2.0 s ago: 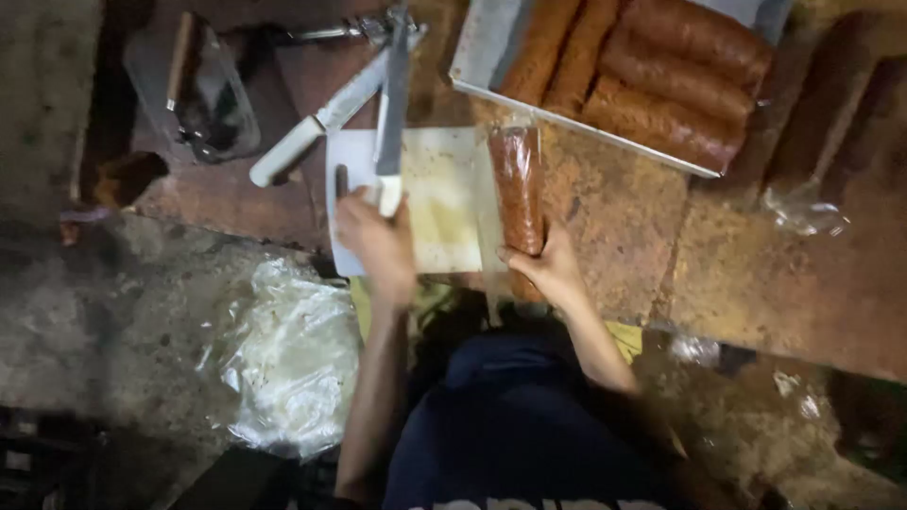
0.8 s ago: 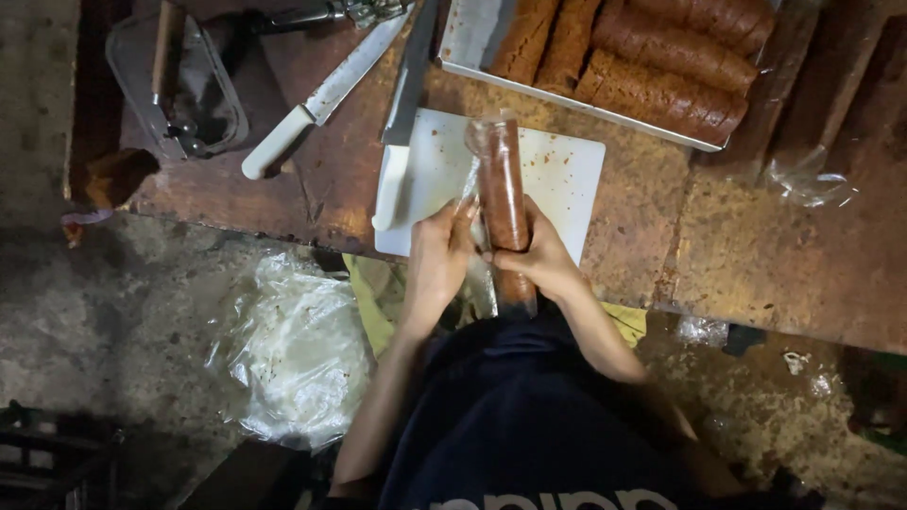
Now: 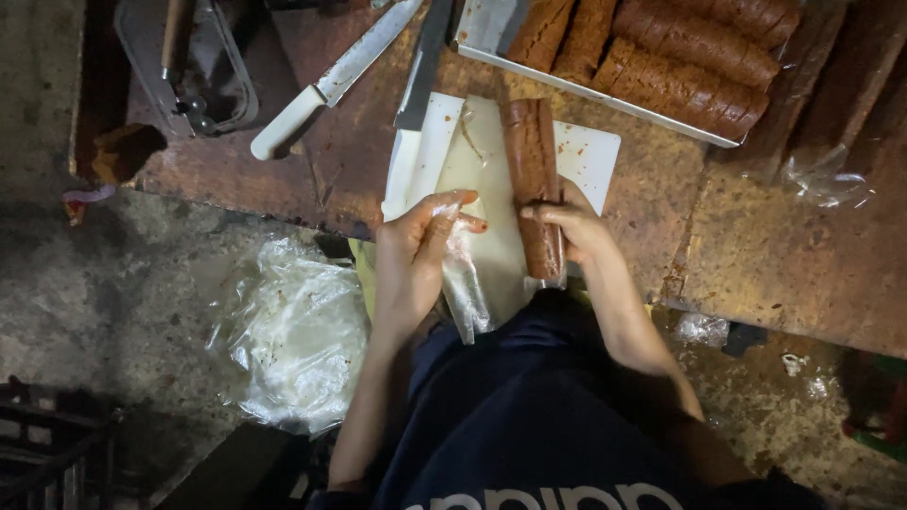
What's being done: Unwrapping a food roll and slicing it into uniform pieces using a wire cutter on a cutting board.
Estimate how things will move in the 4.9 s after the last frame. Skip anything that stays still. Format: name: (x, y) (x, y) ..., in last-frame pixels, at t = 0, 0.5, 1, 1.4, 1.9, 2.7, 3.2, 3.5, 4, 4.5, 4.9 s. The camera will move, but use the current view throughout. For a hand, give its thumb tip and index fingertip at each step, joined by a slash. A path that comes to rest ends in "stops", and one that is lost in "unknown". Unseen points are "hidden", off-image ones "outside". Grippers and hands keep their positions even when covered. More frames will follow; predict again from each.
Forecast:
brown food roll: (536, 187) (529, 181) (530, 177) (536, 178) (520, 189) (518, 184) (506, 194) stops
clear plastic wrapper: (482, 220) (457, 223) (441, 225) (317, 269) (297, 330) stops
long white-handled slicing knife: (412, 111) (412, 111) (412, 111) (412, 111) (412, 111) (412, 111) (411, 104) (411, 103) (452, 131) (466, 138) (464, 144)
left hand: (455, 209)/(481, 199) (407, 235)/(431, 220) (376, 245)/(400, 231) (253, 292)/(270, 285) (248, 358)/(263, 336) (292, 380)/(275, 418) (416, 158)/(388, 132) (409, 176)/(383, 122) (438, 219)/(431, 208) (462, 203)/(450, 202) (456, 219)/(446, 220)
right hand: (516, 215)/(520, 186) (512, 208)/(519, 178) (513, 210)/(514, 176) (531, 200)/(532, 148) (524, 221)/(520, 164) (514, 212)/(512, 149) (497, 226)/(487, 170) (472, 209)/(465, 159) (465, 211)/(471, 166) (468, 209)/(477, 171) (463, 204)/(481, 171)

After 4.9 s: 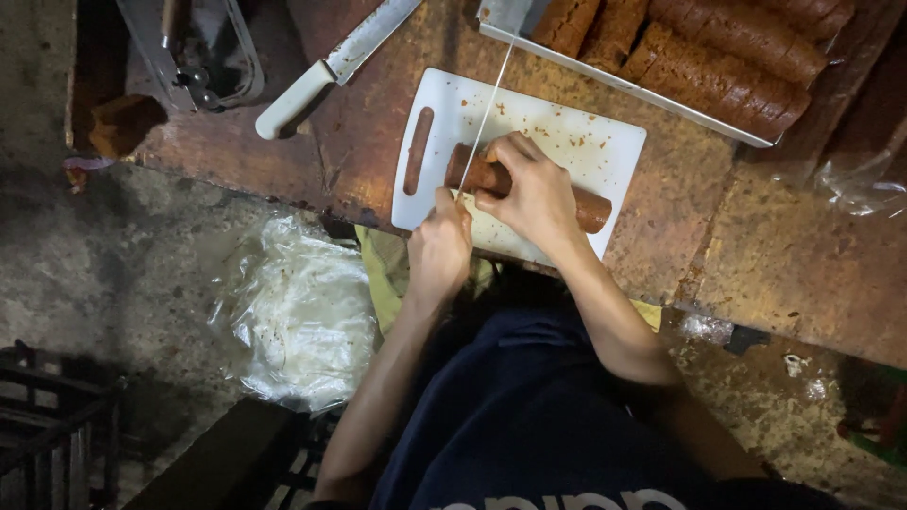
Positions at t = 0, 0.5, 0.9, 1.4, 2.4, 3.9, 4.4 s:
long white-handled slicing knife: (479, 135) (474, 150) (463, 180) (453, 215) (470, 170) (473, 160) (459, 202)
left hand: (465, 212)/(455, 212) (459, 230)/(451, 230) (452, 247)/(440, 247) (435, 293)/(418, 269) (455, 241)/(441, 238) (459, 221)/(446, 223) (446, 285)/(424, 261)

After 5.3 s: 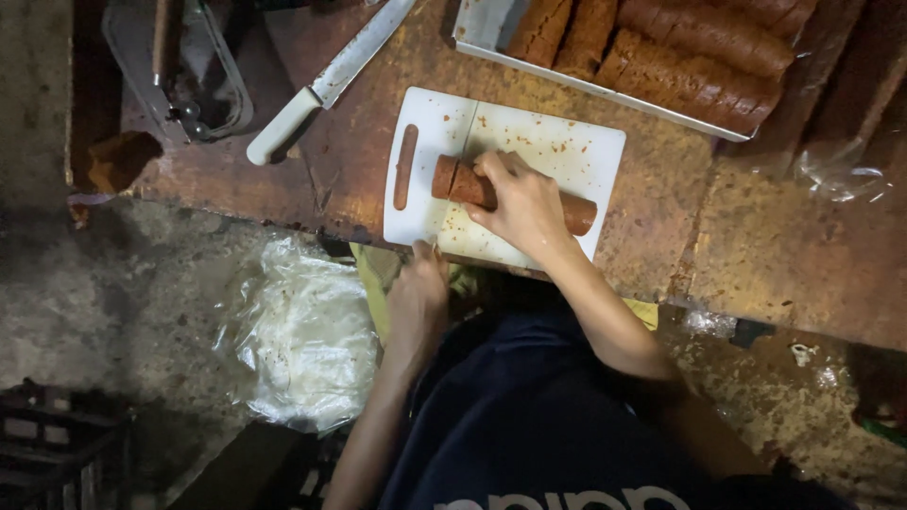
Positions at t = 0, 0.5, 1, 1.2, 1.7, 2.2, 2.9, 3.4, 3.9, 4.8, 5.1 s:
long white-handled slicing knife: (451, 191) (480, 145) (483, 145) (481, 149) (465, 188) (451, 230) (443, 259) (459, 206) (480, 148) (455, 219) (443, 255)
left hand: (442, 257)/(427, 256) (464, 218)/(454, 221) (469, 217)/(458, 220) (468, 216)/(458, 222) (459, 248)/(444, 247) (447, 294)/(429, 296) (430, 332)/(417, 325) (452, 268)/(432, 264) (469, 218)/(458, 214) (446, 281)/(431, 264) (437, 331)/(408, 305)

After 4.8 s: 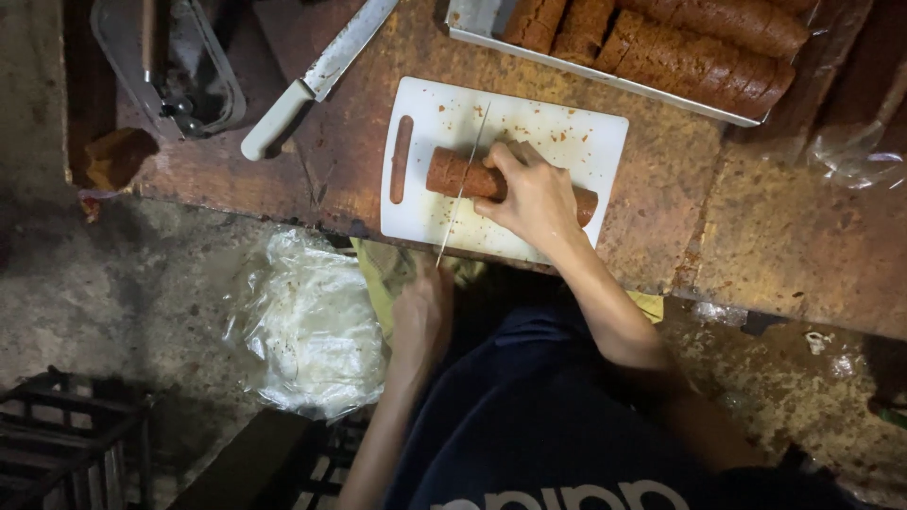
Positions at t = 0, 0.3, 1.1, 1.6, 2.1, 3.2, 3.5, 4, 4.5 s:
long white-handled slicing knife: (453, 213) (442, 249) (463, 183) (447, 230) (499, 144) (461, 237) (452, 263) (479, 190) (490, 160)
left hand: (445, 276)/(430, 258) (437, 325)/(408, 300) (455, 245)/(441, 244) (442, 291)/(426, 294) (489, 214)/(475, 211) (453, 302)/(429, 283) (441, 328)/(427, 332) (470, 253)/(456, 256) (477, 225)/(458, 214)
right hand: (470, 205)/(492, 167) (471, 208)/(492, 168) (473, 211)/(491, 168) (492, 224)/(496, 175) (492, 218)/(510, 175) (490, 211)/(510, 174) (499, 214)/(508, 178) (485, 213)/(512, 192) (484, 213)/(511, 187)

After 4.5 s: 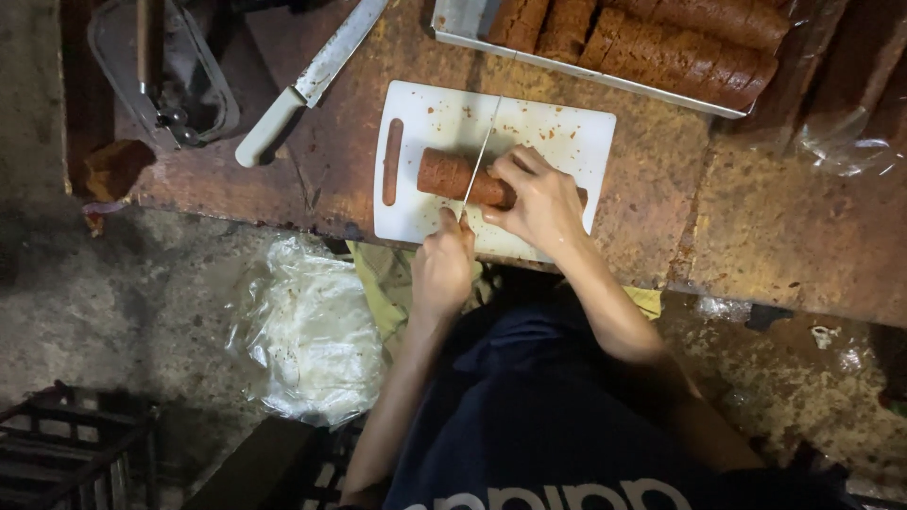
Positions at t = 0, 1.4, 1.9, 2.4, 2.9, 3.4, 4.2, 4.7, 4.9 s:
long white-handled slicing knife: (479, 160) (446, 261) (455, 234) (472, 182) (468, 200) (509, 146) (492, 181) (472, 243) (467, 256)
left hand: (469, 224)/(450, 214) (437, 323)/(422, 332) (443, 293)/(428, 295) (466, 243)/(448, 231) (462, 257)/(450, 264) (499, 210)/(486, 219) (482, 246)/(465, 240) (463, 308)/(443, 308) (452, 326)/(439, 312)
right hand: (474, 212)/(499, 184) (490, 211)/(499, 176) (477, 211)/(500, 178) (477, 216)/(499, 176) (489, 228)/(495, 165) (505, 227)/(514, 171) (499, 217)/(518, 175) stops

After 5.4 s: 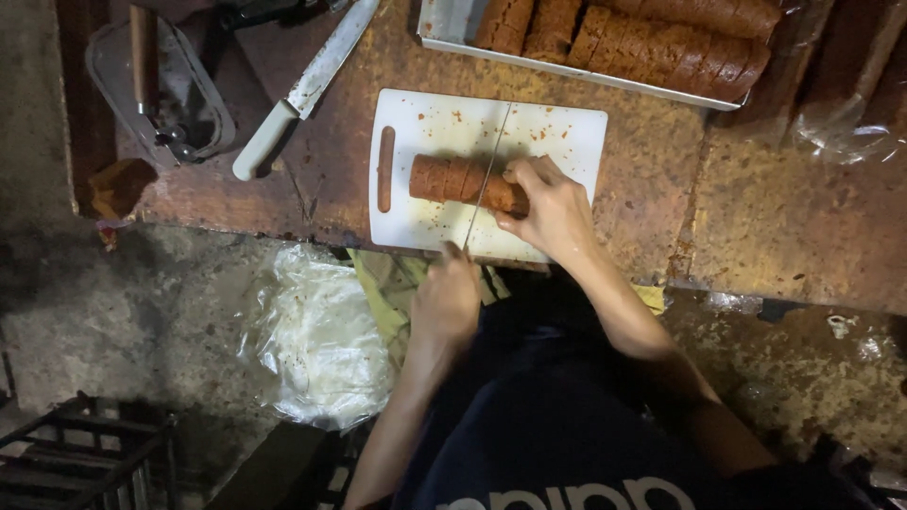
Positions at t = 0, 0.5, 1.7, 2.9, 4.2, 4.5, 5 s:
long white-handled slicing knife: (480, 195) (489, 173) (466, 241) (478, 206) (467, 237) (473, 219) (490, 167)
left hand: (470, 265)/(453, 253) (476, 236)/(463, 231) (444, 314)/(438, 323) (472, 271)/(457, 266) (449, 303)/(439, 311) (471, 290)/(456, 286) (474, 231)/(468, 235)

